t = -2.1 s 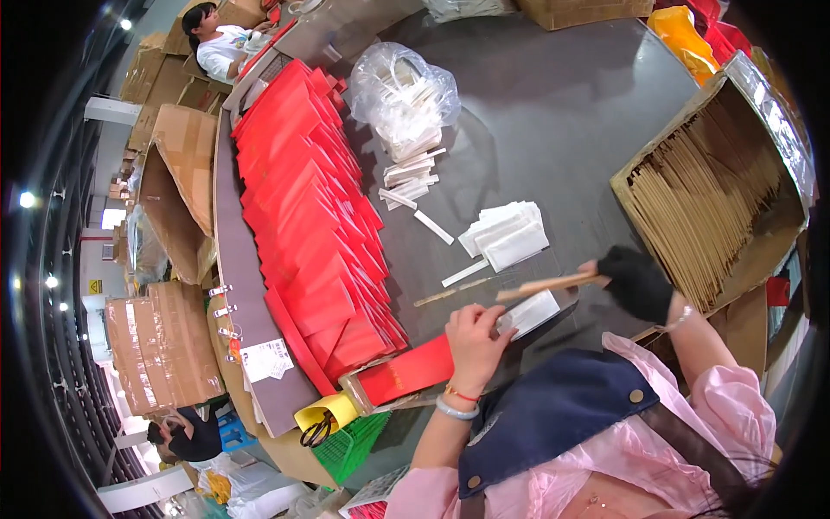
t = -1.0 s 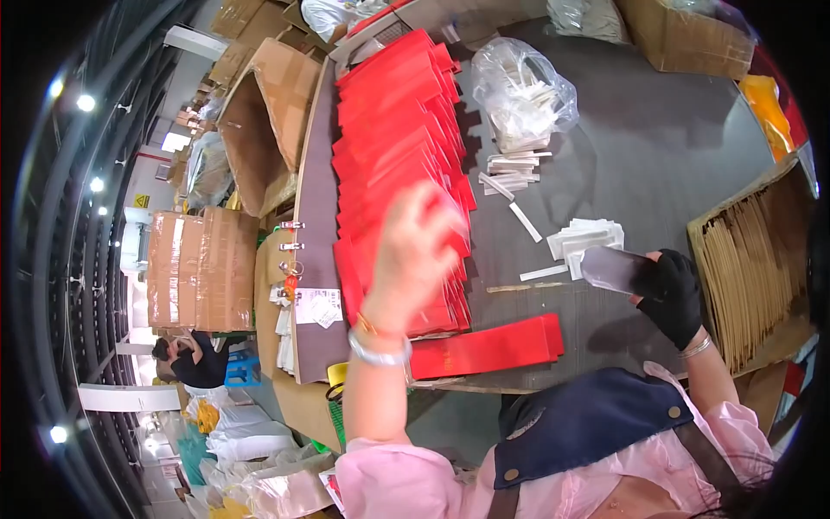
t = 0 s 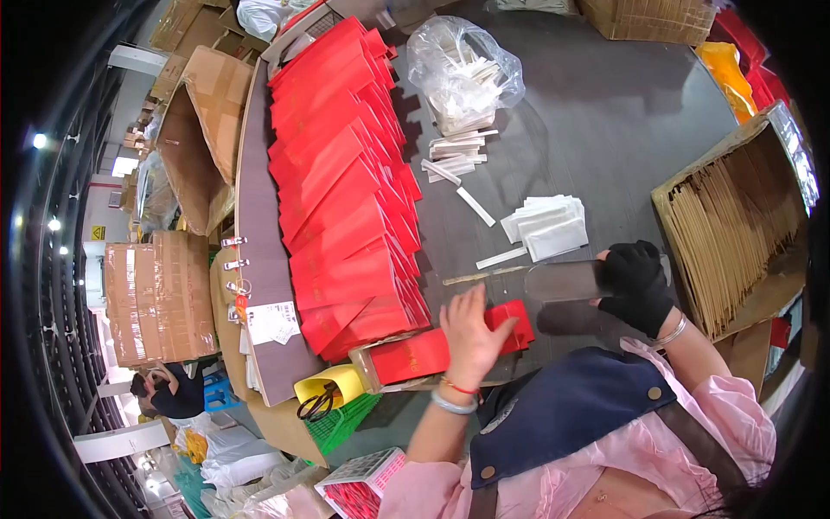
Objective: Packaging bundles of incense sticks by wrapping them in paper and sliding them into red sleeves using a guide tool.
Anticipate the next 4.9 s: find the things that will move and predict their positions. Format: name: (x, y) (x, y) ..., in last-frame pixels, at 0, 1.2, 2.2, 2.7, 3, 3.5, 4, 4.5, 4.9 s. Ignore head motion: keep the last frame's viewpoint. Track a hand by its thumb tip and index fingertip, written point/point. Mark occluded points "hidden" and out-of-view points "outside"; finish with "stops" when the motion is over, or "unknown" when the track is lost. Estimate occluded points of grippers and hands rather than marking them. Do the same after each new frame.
metal guide tool: (581, 279) (569, 307) (569, 307) (569, 307) (584, 291) (584, 284) (569, 303) stops
red paper sleeve: (431, 350) (431, 350) (431, 350) (435, 352) (447, 347) (368, 324) hidden hidden hidden
red paper sleeve: hidden hidden hidden hidden hidden (477, 338) (433, 346) (461, 349) (461, 349)
bundle of tan sticks: hidden hidden (588, 260) (559, 303) hidden hidden hidden hidden hidden
folded white paper: hidden (551, 237) (553, 308) (537, 320) (545, 312) hidden hidden hidden hidden
bunch of narrow white packets: (455, 154) (455, 154) (455, 154) (455, 154) (455, 154) (455, 154) (455, 154) (455, 156) (481, 240)
left hand: (500, 313)/(470, 284) (527, 255)/(524, 245) (535, 318)/(530, 305) (529, 342)/(519, 303) (530, 328)/(538, 296) (472, 310)/(444, 281) (510, 322)/(467, 291) (473, 200)/(460, 169) (468, 186)/(461, 166)
right hand: (603, 302)/(606, 261) (717, 273)/(724, 262) (631, 277)/(627, 266) (596, 291)/(594, 283) (549, 333)/(546, 294) (592, 308)/(598, 265) (543, 341)/(536, 301) (578, 290)/(581, 249) (589, 282)/(594, 247)

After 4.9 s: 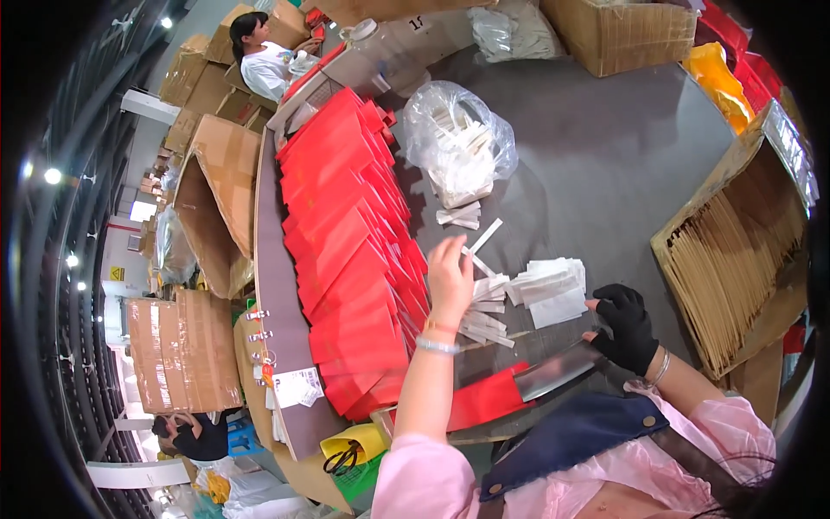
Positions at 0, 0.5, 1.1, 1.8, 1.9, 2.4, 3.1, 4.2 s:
red paper sleeve: (475, 402) (475, 402) (475, 402) (475, 402) (475, 402) (475, 402) (475, 402) (452, 419)
bundle of tan sticks: hidden hidden hidden hidden hidden hidden (702, 395) (582, 357)
folded white paper: hidden (556, 307) (545, 311) (550, 364) (549, 364) (558, 351) stops
left hand: (468, 258)/(459, 239) (466, 278)/(464, 275) (536, 322)/(527, 309) (539, 383)/(528, 363) (537, 384)/(525, 365) (613, 353)/(608, 327) (626, 347)/(630, 325) (524, 401)/(511, 371)
right hand: (590, 339)/(591, 307) (614, 321)/(617, 293) (719, 308)/(727, 294) (725, 301)/(727, 295) (726, 302)/(728, 297) (720, 338)/(724, 335) (702, 427)/(708, 421) (636, 350)/(629, 338)

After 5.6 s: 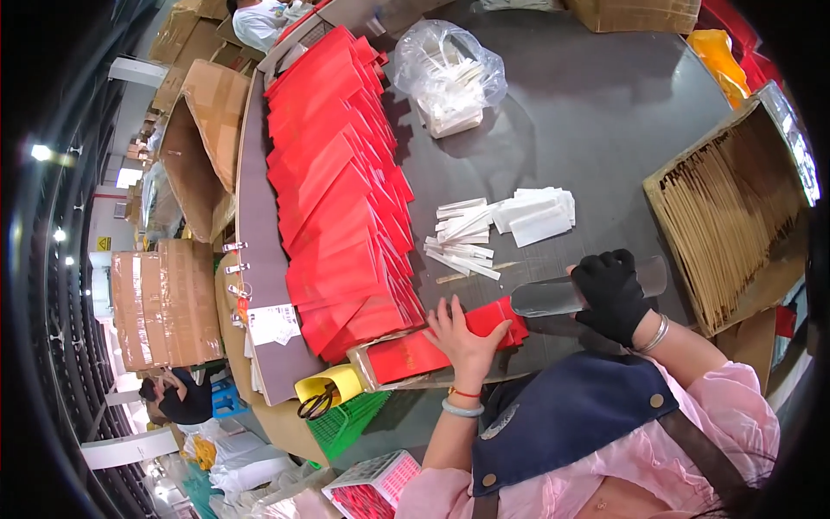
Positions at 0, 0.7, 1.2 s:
metal guide tool: (573, 292) (551, 306) (557, 304)
red paper sleeve: (425, 350) (430, 345) (459, 336)
left hand: (506, 323)/(454, 298) (495, 289)/(461, 260) (459, 251)/(452, 245)
right hand: (576, 318)/(573, 274) (535, 330)/(526, 287) (733, 257)/(736, 244)

